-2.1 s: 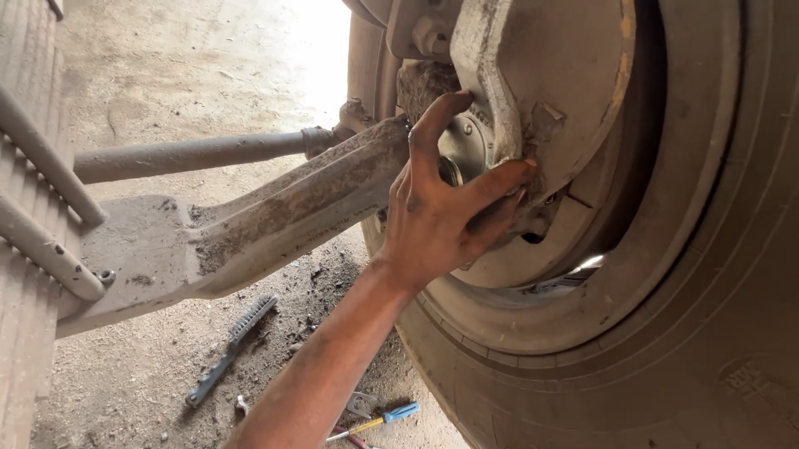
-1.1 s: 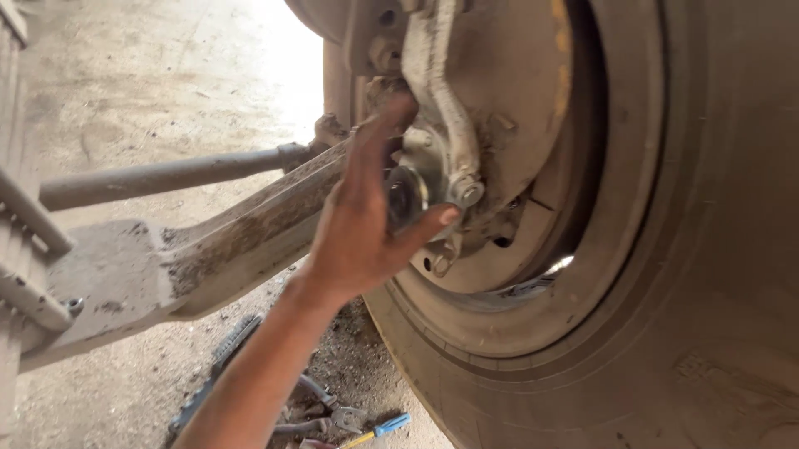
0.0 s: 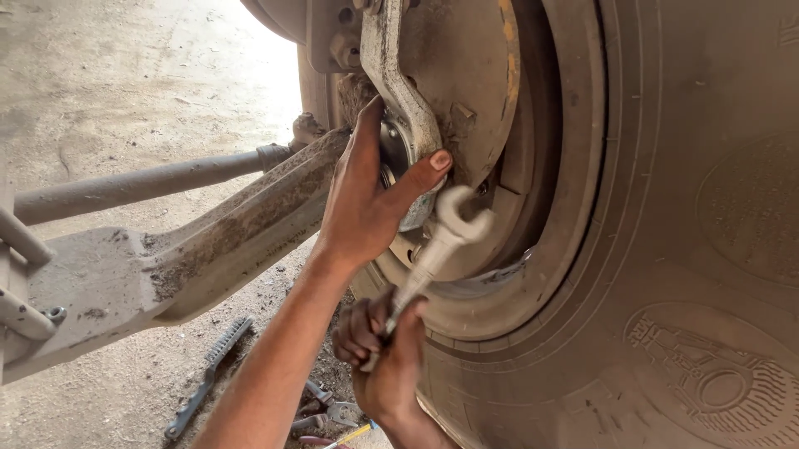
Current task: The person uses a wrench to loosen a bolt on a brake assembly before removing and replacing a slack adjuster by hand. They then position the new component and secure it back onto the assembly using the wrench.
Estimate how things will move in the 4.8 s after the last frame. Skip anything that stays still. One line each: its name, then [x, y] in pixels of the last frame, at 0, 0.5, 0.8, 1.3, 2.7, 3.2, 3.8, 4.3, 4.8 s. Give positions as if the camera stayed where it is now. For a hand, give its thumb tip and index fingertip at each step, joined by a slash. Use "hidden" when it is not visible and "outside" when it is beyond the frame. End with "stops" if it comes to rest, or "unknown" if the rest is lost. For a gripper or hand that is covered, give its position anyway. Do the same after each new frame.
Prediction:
large open-end wrench: [427, 264] [424, 265] [423, 260] [467, 297] [471, 298] [449, 268] [453, 272] [402, 314] [352, 441]
silver slack adjuster: [412, 122] [412, 125] [411, 123] [412, 123] [412, 119] [413, 115] [411, 115] [410, 118] [419, 139]
left hand: [440, 160]/[376, 98] [442, 162]/[378, 99] [443, 160]/[387, 99] [447, 154]/[382, 92] [443, 149]/[379, 91] [441, 146]/[376, 91] [440, 146]/[386, 91] [444, 159]/[376, 91] [455, 186]/[377, 100]
right hand: [430, 307]/[383, 328] [434, 306]/[387, 330] [432, 307]/[384, 331] [448, 321]/[394, 338] [455, 323]/[402, 338] [449, 307]/[403, 329] [448, 309]/[400, 332] [405, 349]/[369, 379] outside

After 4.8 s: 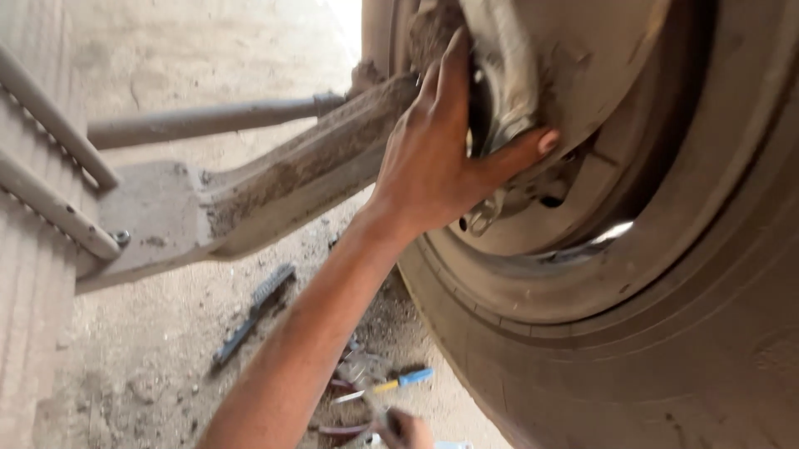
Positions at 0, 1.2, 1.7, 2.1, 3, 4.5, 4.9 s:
large open-end wrench: [375, 404] [406, 339] stops
small combination wrench: hidden [400, 408] outside [404, 423] [418, 332] [464, 366] [537, 231]
silver slack adjuster: [509, 81] [508, 122] [508, 94] [533, 71] [518, 68] [521, 49] [543, 48]
left hand: [548, 144]/[461, 28] [554, 139]/[528, 93] [549, 140]/[478, 23] [569, 135]/outside [564, 140]/[469, 11] [599, 53]/[455, 5] [611, 151]/outside
right hand: [377, 423]/[389, 422] [417, 421]/[416, 396] outside [409, 411]/[407, 435] [420, 360]/[408, 389] [465, 373]/[455, 379] [555, 243]/[525, 283]

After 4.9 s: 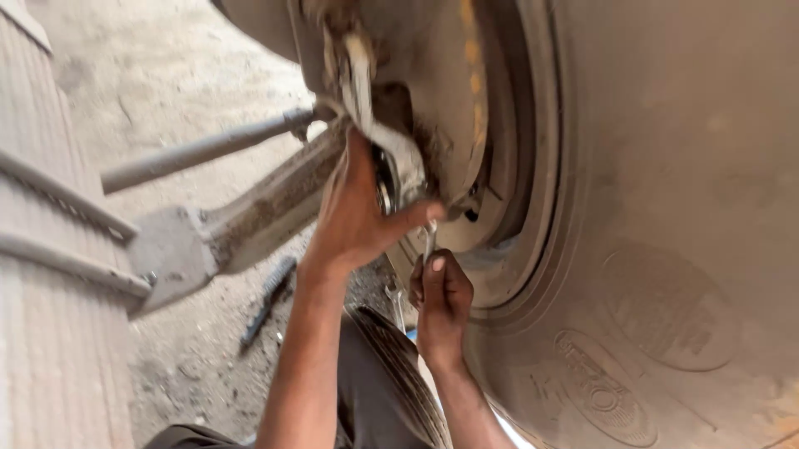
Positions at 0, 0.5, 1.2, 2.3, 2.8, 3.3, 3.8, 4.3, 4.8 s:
small combination wrench: [428, 249] [420, 251] [417, 248] [427, 249] [432, 248] [427, 258] [375, 260] [427, 246] [395, 266]
left hand: [447, 209]/[349, 108] [451, 219]/[363, 109] [448, 213]/[363, 102] [449, 219]/[346, 116] [454, 211]/[370, 121] [455, 215]/[368, 124] [454, 225]/[348, 117] [449, 217]/[367, 124] [462, 219]/[353, 113]
right hand: [437, 258]/[423, 284] [430, 247]/[420, 270] [421, 256]/[407, 279] [436, 264]/[425, 292] [442, 253]/[432, 289] [434, 263]/[422, 289] [384, 272]/[343, 264] [434, 256]/[427, 287] [401, 274]/[374, 299]

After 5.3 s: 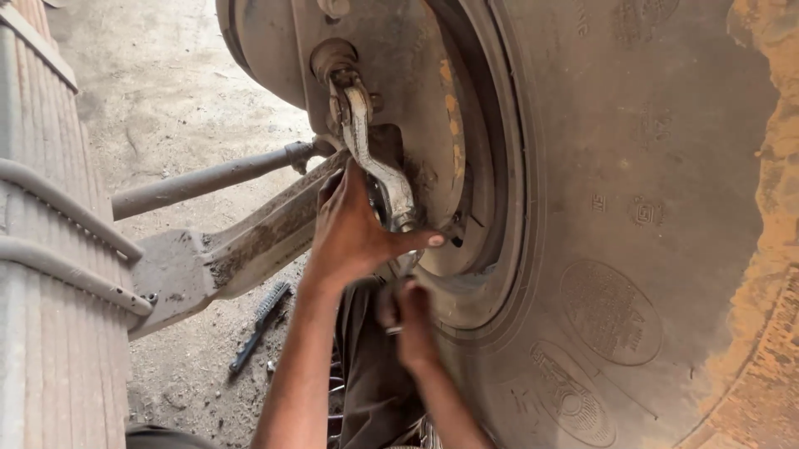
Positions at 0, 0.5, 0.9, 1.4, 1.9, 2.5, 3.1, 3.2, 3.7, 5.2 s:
small combination wrench: [404, 274] [410, 272] [372, 277] [422, 269] [423, 268] [377, 283] [423, 270] [425, 269] [364, 280] [374, 287]
left hand: [436, 243]/[354, 155] [434, 234]/[369, 156] [439, 247]/[359, 150] [440, 236]/[365, 168] [436, 236]/[377, 176] [447, 250]/[361, 142] [437, 231]/[371, 153] [436, 232]/[372, 155] [438, 247]/[354, 140] [438, 253]/[363, 162]
right hand: [411, 278]/[394, 303] [413, 282]/[407, 313] [364, 290]/[313, 297] [426, 281]/[420, 312] [428, 278]/[425, 307] [375, 301]/[323, 320] [430, 278]/[421, 306] [429, 279]/[422, 308] [363, 291]/[299, 321] [344, 295]/[295, 326]

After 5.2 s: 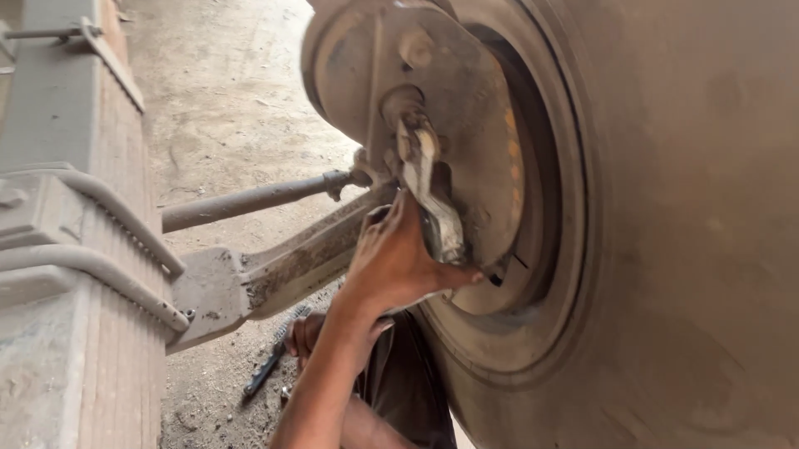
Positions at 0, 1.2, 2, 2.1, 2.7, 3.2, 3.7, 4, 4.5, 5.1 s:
small combination wrench: [402, 308] [406, 304] [444, 310] [440, 311] [417, 314] [455, 306] [449, 307] [401, 305] [455, 302] [449, 307]
left hand: [484, 282]/[411, 184] [484, 280]/[412, 181] [471, 258]/[420, 190] [476, 260]/[417, 187] [488, 273]/[411, 175] [479, 260]/[415, 186] [476, 264]/[419, 193] [479, 274]/[414, 185] [481, 270]/[415, 183] [475, 259]/[424, 194]
right hand: [372, 314]/[321, 342] [385, 311]/[339, 343] [451, 317]/[433, 348] [446, 316]/[430, 349] [410, 330]/[372, 358] [461, 313]/[447, 339] [443, 320]/[435, 339] [396, 321]/[338, 350] [457, 315]/[444, 338] [448, 313]/[438, 343]

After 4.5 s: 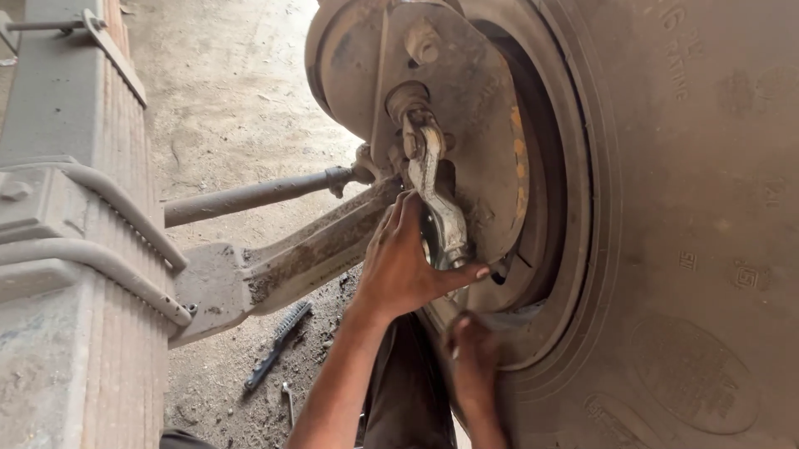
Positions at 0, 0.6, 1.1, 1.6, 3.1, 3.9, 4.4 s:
small combination wrench: [459, 306] [452, 311] [407, 317] [452, 302] [452, 304] [402, 307] [455, 297]
left hand: [486, 274]/[422, 187] [481, 263]/[431, 198] [479, 278]/[415, 191] [475, 260]/[430, 196] [474, 257]/[428, 199] [475, 270]/[412, 195] [476, 258]/[415, 192]
right hand: [461, 319]/[447, 341] [452, 316]/[441, 345] [404, 343]/[363, 350] [455, 314]/[444, 340] [453, 314]/[446, 346] [387, 314]/[359, 338] [459, 304]/[448, 325]

